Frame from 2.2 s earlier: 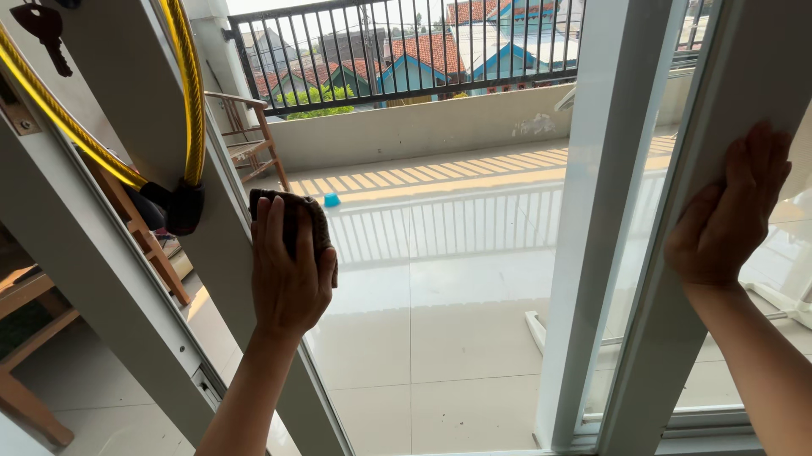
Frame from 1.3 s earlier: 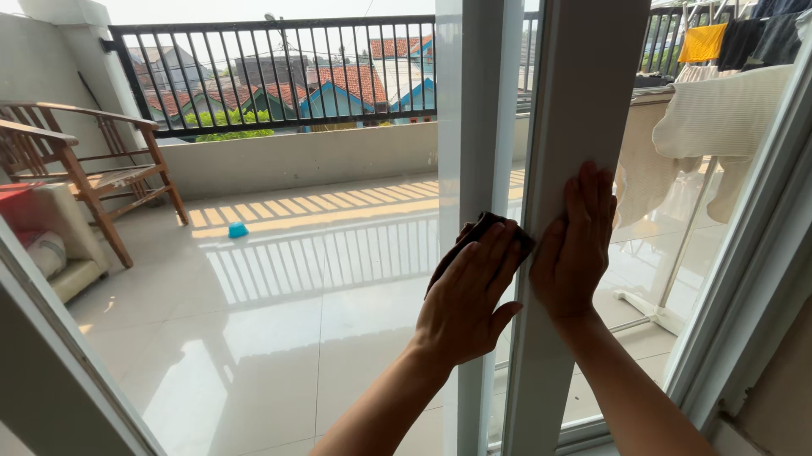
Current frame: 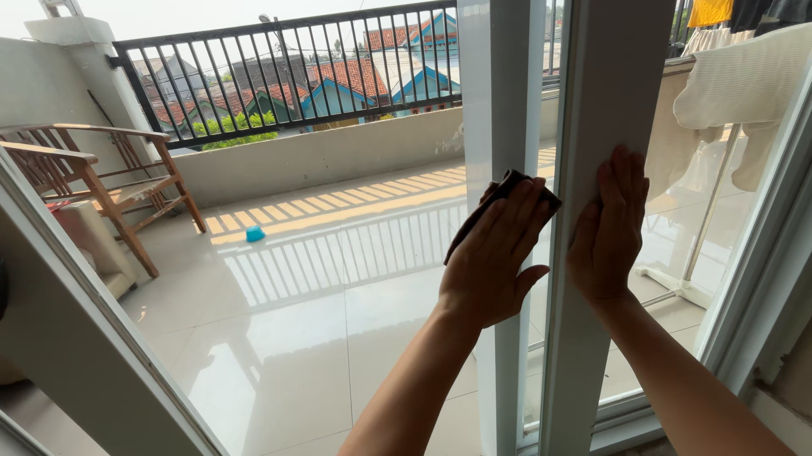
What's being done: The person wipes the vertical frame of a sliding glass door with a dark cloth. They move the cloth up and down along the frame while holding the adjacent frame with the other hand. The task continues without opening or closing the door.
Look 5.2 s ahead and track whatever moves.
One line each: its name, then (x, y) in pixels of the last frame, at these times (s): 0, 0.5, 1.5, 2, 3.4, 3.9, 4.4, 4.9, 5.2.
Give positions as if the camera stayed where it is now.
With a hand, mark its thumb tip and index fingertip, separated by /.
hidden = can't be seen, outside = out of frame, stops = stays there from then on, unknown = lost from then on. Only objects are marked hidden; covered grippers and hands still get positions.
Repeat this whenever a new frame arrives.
dark folded cloth: (505, 213) (325, 319) (509, 249) (315, 308) (284, 326) (216, 290) (502, 234) (376, 291) (189, 258)
left hand: (552, 266)/(544, 197) (374, 341)/(345, 298) (556, 290)/(538, 229) (371, 327)/(329, 286) (333, 338)/(300, 302) (277, 289)/(224, 252) (540, 258)/(539, 208) (412, 311)/(401, 271) (250, 270)/(203, 225)
right hand: (597, 202)/(601, 164) (598, 205)/(602, 168) (596, 209)/(600, 171) (598, 214)/(597, 176) (601, 210)/(604, 175) (579, 219)/(600, 172) (580, 217)/(588, 173) (595, 217)/(597, 172) (600, 217)/(603, 172)

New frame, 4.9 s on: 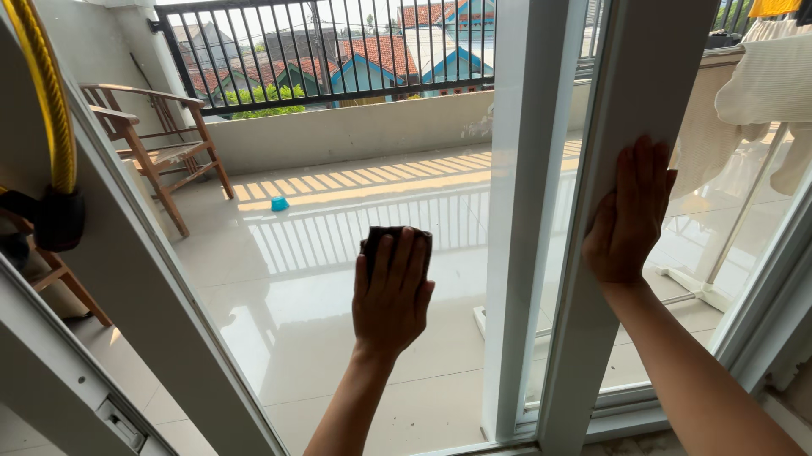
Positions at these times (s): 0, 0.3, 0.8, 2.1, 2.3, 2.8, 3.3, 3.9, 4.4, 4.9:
dark folded cloth: (395, 257) (224, 209) (451, 131) (420, 158) (499, 181) (414, 164) (464, 194) (204, 211) (364, 176) (349, 185)
left hand: (427, 279)/(420, 239) (278, 225)/(238, 179) (504, 170)/(486, 107) (471, 192)/(449, 137) (543, 222)/(535, 161) (474, 205)/(451, 150) (499, 230)/(491, 172) (255, 204)/(187, 176) (423, 201)/(386, 154) (405, 206)/(363, 154)

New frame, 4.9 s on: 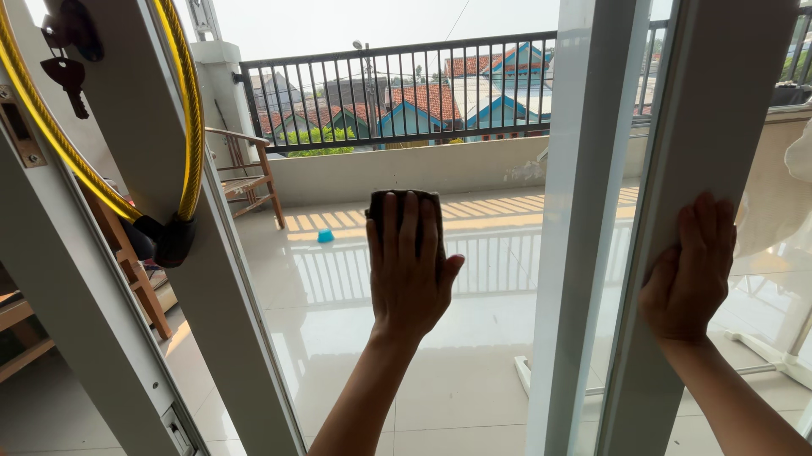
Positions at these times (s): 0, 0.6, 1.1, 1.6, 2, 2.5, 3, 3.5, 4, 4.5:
dark folded cloth: (406, 228) (343, 189) (408, 238) (349, 212) (564, 229) (375, 222) (289, 238) (382, 170) (572, 237) (313, 261)
left hand: (457, 250)/(421, 201) (405, 207)/(362, 165) (463, 267)/(428, 217) (410, 233)/(365, 187) (619, 272)/(599, 208) (424, 241)/(389, 197) (341, 251)/(295, 215) (440, 197)/(403, 145) (625, 297)/(618, 225) (365, 281)/(332, 236)
right hand: (677, 251)/(684, 211) (676, 252)/(683, 210) (678, 257)/(687, 209) (676, 258)/(682, 214) (688, 251)/(688, 210) (694, 251)/(696, 213) (687, 249)/(690, 211) (676, 254)/(679, 213) (689, 255)/(686, 214) (686, 255)/(687, 218)

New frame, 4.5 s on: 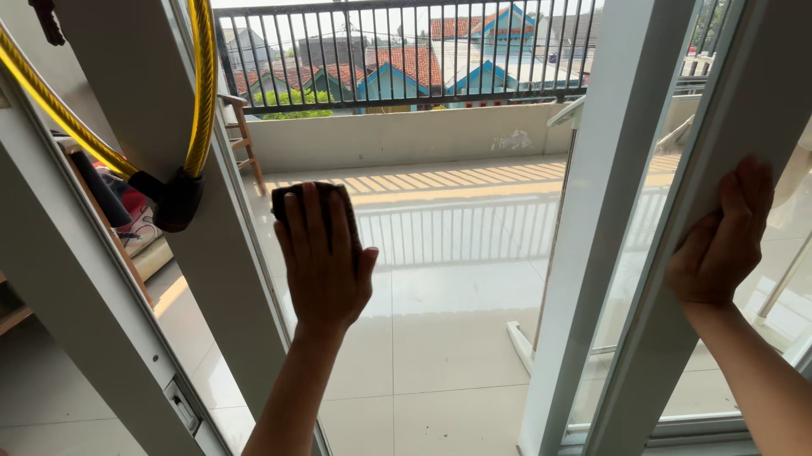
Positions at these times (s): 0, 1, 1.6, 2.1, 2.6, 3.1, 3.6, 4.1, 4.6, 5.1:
dark folded cloth: (316, 223) (576, 270) (392, 210) (462, 212) (450, 255) (508, 267) (404, 262) (535, 256) (293, 281) (518, 252)
left hand: (373, 245)/(335, 196) (608, 332)/(626, 265) (449, 236)/(410, 186) (526, 239)/(493, 182) (498, 294)/(475, 236) (548, 317)/(530, 258) (467, 287)/(424, 240) (575, 297)/(573, 244) (353, 292)/(301, 256) (570, 296)/(559, 240)
right hand: (718, 214)/(724, 174) (732, 234)/(743, 186) (674, 277)/(700, 237) (668, 272)/(696, 231) (671, 278)/(700, 244) (669, 281)/(698, 247) (672, 277)/(700, 243) (678, 275)/(706, 241) stops

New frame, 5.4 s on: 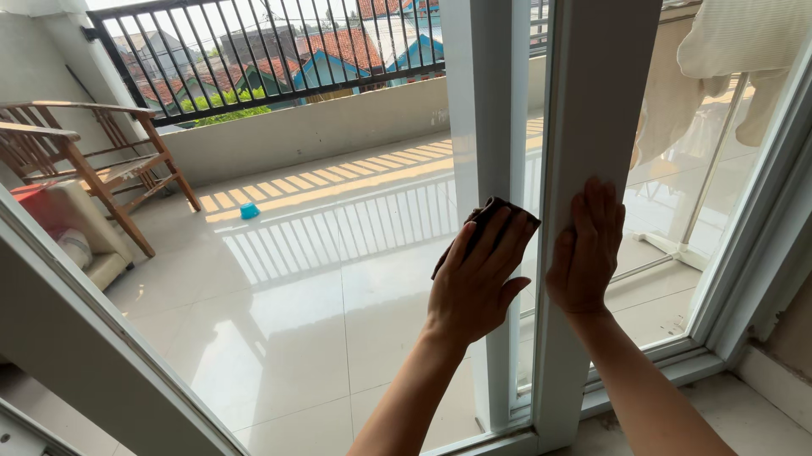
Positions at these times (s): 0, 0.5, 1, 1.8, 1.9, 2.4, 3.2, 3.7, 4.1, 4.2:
dark folded cloth: (488, 236) (215, 319) (126, 224) (490, 224) (492, 238) (244, 277) (414, 129) (488, 280) (237, 279) (189, 254)
left hand: (530, 280)/(530, 224) (278, 325)/(236, 290) (207, 232)/(126, 191) (528, 257)/(532, 202) (526, 274)/(533, 221) (305, 286)/(264, 246) (464, 160)/(449, 96) (509, 309)/(524, 265) (301, 288)/(256, 252) (256, 258)/(195, 221)

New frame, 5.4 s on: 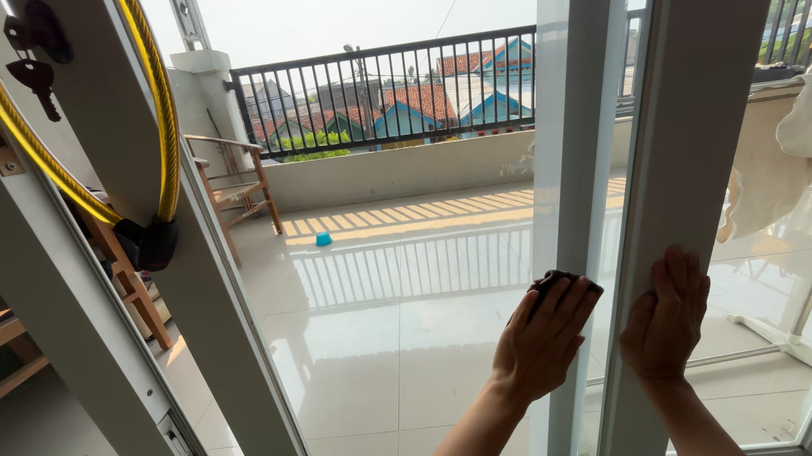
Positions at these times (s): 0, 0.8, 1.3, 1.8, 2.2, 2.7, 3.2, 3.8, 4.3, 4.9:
dark folded cloth: (554, 304) (306, 158) (540, 175) (523, 291) (296, 243) (405, 104) (571, 243) (316, 308) (468, 273) (360, 311)
left hand: (580, 338)/(590, 291) (355, 165)/(313, 122) (577, 217)/(573, 158) (552, 324)/(551, 278) (341, 249)/(299, 216) (457, 129)/(431, 74) (605, 287)/(613, 231) (360, 321)/(327, 285) (507, 313)/(502, 267) (399, 337)/(383, 300)
right hand: (653, 295)/(659, 266) (649, 302)/(657, 273) (636, 232)/(651, 185) (648, 234)/(649, 195) (652, 228)/(651, 190) (649, 226)/(650, 188) (645, 235)/(644, 194) (654, 234)/(653, 193) (654, 255)/(661, 209) (640, 317)/(658, 281)

